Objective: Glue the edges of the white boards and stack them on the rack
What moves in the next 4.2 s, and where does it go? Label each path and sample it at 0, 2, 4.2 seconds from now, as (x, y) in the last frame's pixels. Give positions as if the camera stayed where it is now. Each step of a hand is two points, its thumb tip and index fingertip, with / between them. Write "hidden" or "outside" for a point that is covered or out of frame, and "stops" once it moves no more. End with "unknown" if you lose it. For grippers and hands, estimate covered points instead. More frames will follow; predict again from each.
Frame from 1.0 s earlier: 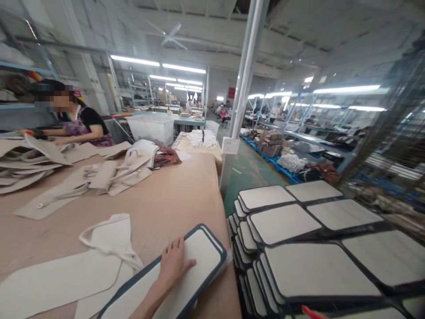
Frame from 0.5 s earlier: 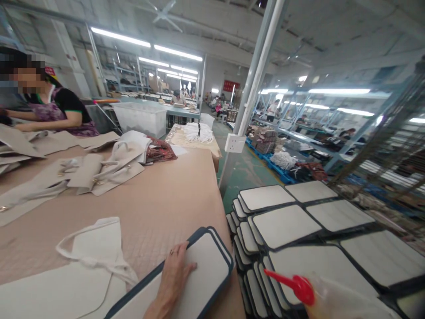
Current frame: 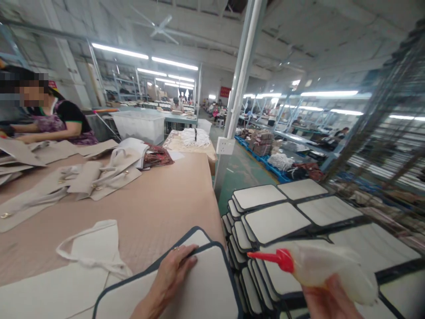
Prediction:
white board with dark edging: (176, 291) outside (154, 300)
left hand: (192, 257)/(197, 250) (218, 298)/(211, 299) (190, 228)/(190, 229)

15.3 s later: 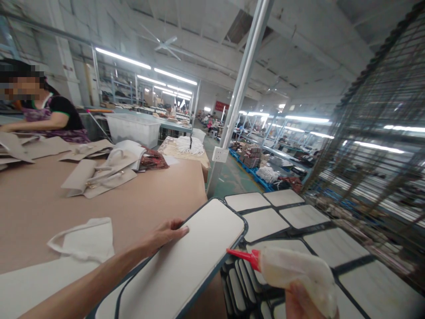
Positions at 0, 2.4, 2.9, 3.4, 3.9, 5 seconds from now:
glue bottle with red nozzle: (292, 272) hidden (275, 263) (278, 270) (267, 234) (295, 231)
white board with dark edging: (183, 264) (196, 240) (195, 247) (193, 243) (192, 259) (198, 257)
left hand: (192, 230)/(193, 232) (204, 204)/(197, 205) (204, 207)/(198, 208) (201, 205)/(196, 205) (204, 223)/(201, 222) (198, 239)/(203, 230)

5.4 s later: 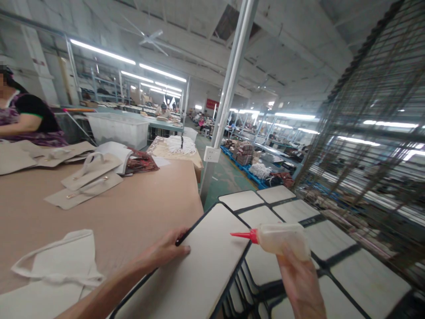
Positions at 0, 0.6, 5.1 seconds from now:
glue bottle with red nozzle: (279, 240) (315, 266) hidden
white board with dark edging: (193, 270) (222, 291) outside
left hand: (191, 250)/(199, 238) (210, 264)/(218, 249) outside
right hand: (286, 240)/(290, 229) (321, 268)/(328, 258) unknown

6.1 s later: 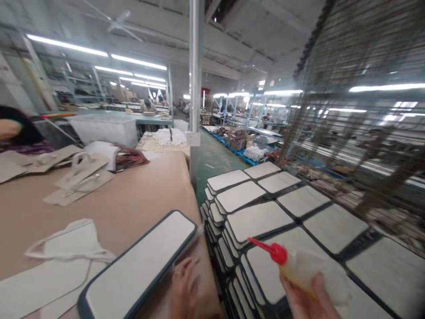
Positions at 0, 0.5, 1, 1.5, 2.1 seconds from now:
glue bottle with red nozzle: hidden (206, 229) (216, 232) (228, 236) (253, 224)
white board with dark edging: (141, 264) (149, 260) (149, 256) (151, 256) (102, 268)
left hand: (194, 275)/(200, 259) (148, 240)/(151, 234) (145, 239)/(149, 233) (156, 228)/(160, 230) (153, 232)/(147, 241)

